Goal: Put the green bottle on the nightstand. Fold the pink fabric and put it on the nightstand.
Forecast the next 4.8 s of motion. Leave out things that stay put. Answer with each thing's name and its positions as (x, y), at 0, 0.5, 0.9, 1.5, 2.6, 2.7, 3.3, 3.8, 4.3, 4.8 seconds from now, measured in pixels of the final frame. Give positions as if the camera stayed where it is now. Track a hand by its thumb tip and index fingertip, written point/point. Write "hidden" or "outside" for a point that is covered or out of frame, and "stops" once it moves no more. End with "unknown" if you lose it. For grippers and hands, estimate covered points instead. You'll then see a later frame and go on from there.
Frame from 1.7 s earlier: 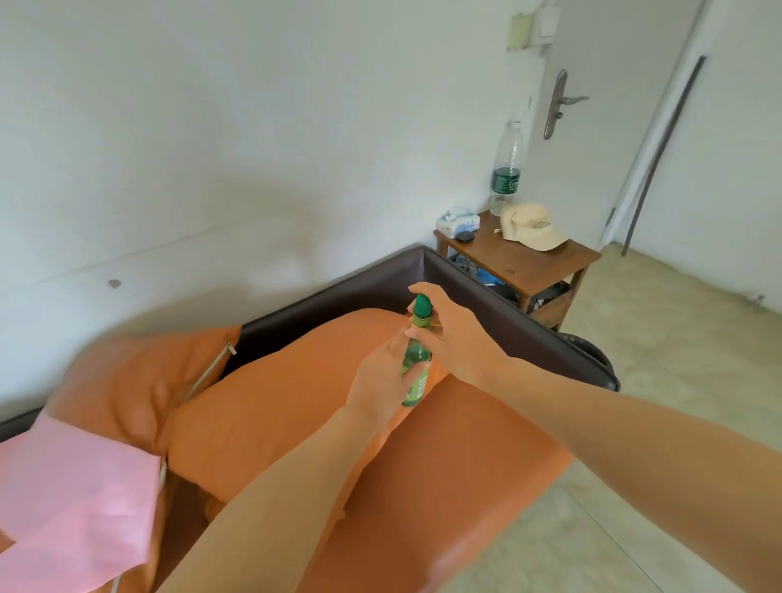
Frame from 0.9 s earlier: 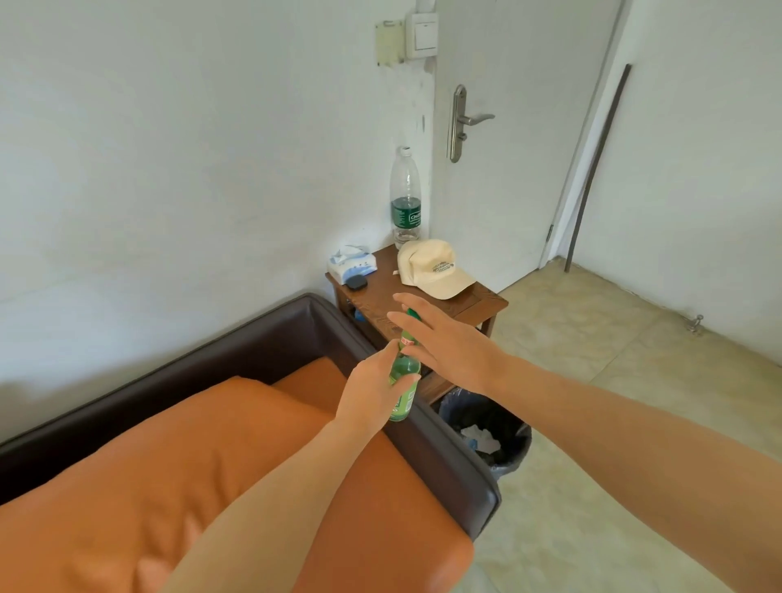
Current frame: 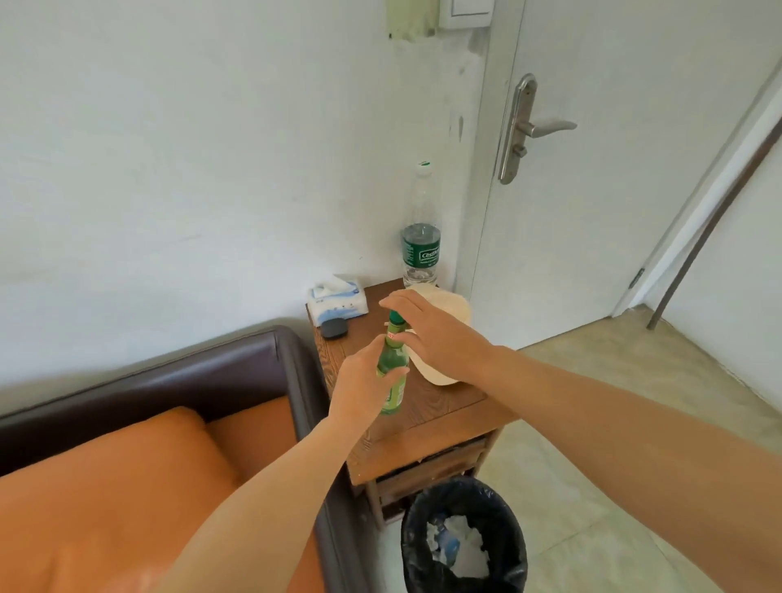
small green bottle: (393, 364) (400, 296) (379, 257) (384, 256) stops
left hand: (406, 365)/(392, 336) (410, 296)/(398, 279) (386, 254)/(375, 243) (390, 251)/(378, 245) (390, 252)/(376, 237) (389, 255)/(376, 237) (386, 256)/(374, 223) (366, 262)/(354, 226) (321, 327)/(292, 287) (211, 447)/(154, 399)
right hand: (394, 329)/(382, 299) (405, 260)/(388, 239) (381, 225)/(363, 207) (388, 228)/(367, 215) (393, 222)/(372, 207) (393, 222)/(371, 205) (398, 234)/(377, 210) (380, 247)/(367, 221) (345, 314)/(329, 280) (233, 426)/(202, 379)

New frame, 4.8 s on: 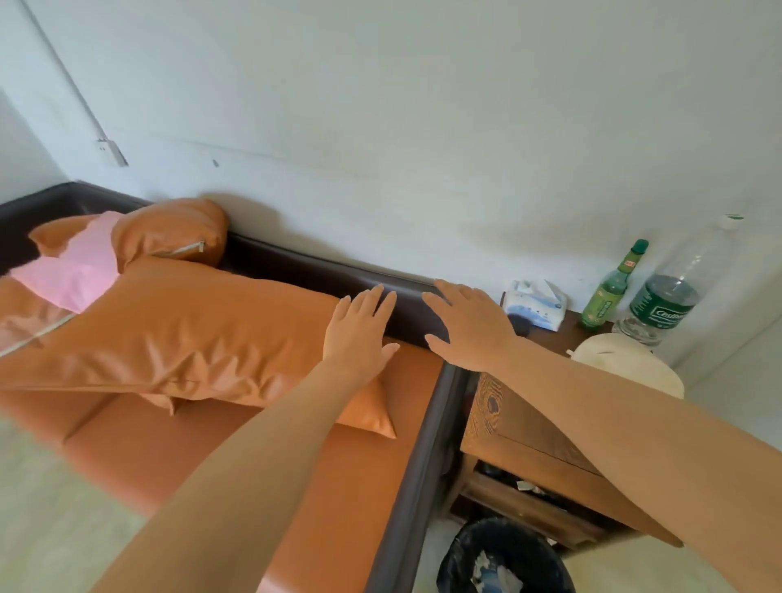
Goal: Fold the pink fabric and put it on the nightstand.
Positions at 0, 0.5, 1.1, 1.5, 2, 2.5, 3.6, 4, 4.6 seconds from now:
pink fabric: (78, 269) (78, 269) (78, 269) (78, 269) (78, 269) (78, 269) (135, 289) (113, 290) (63, 272)
left hand: (401, 334)/(392, 281) (168, 331)/(152, 275) (6, 308)/outside outside outside outside (103, 214)/(112, 216) (73, 213)/(76, 211) (12, 201)/(24, 197)
right hand: (423, 330)/(422, 288) (188, 330)/(188, 287) (32, 302)/(28, 264) (1, 281)/outside outside outside/(8, 218) (105, 225)/(123, 231) (99, 235)/(100, 239) (46, 213)/(47, 198)

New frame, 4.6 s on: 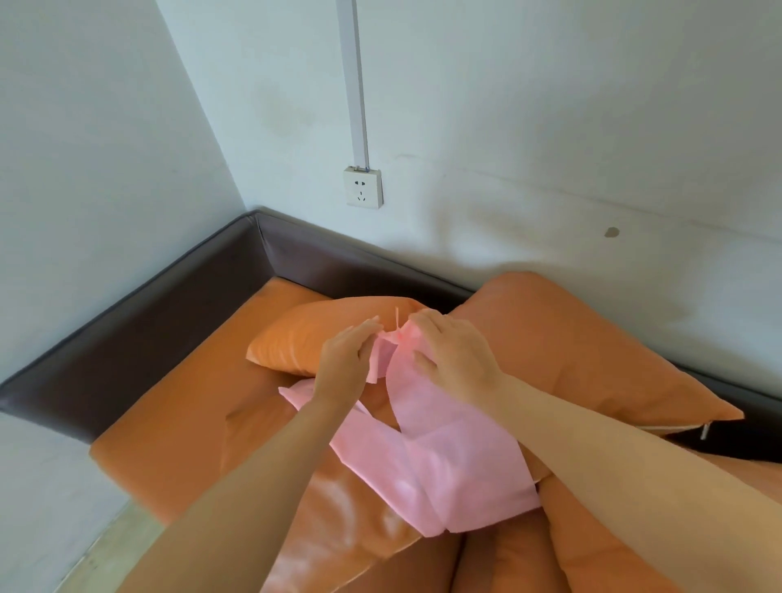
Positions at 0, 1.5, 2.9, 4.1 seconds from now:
pink fabric: (446, 459) (331, 543) outside outside
left hand: (368, 336)/(380, 324) (130, 513)/(144, 463) unknown
right hand: (419, 354)/(415, 324) (370, 449)/(340, 434) unknown

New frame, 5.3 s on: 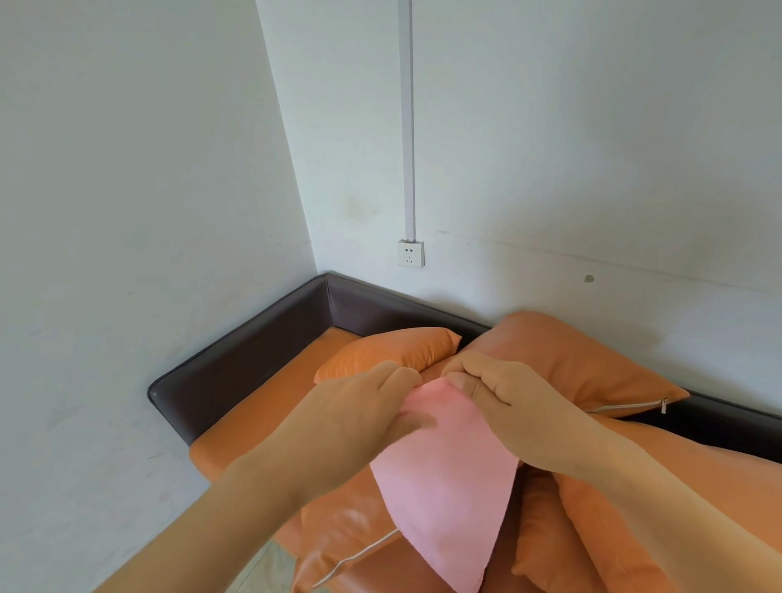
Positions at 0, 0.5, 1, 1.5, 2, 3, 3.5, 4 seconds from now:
pink fabric: (446, 474) (462, 470) (471, 463) (472, 458) (469, 452) (484, 449) (470, 443) (458, 449)
left hand: (431, 406)/(414, 404) (429, 386)/(415, 395) (438, 370)/(438, 365) (461, 387)/(445, 374) (455, 365)/(442, 382) (468, 374)/(465, 365) unknown
right hand: (450, 371)/(441, 394) (464, 384)/(447, 386) (474, 377)/(468, 376) (476, 361)/(493, 386) (468, 377)/(500, 391) (494, 343)/(496, 365) (479, 357)/(484, 356) (470, 382)/(459, 365)

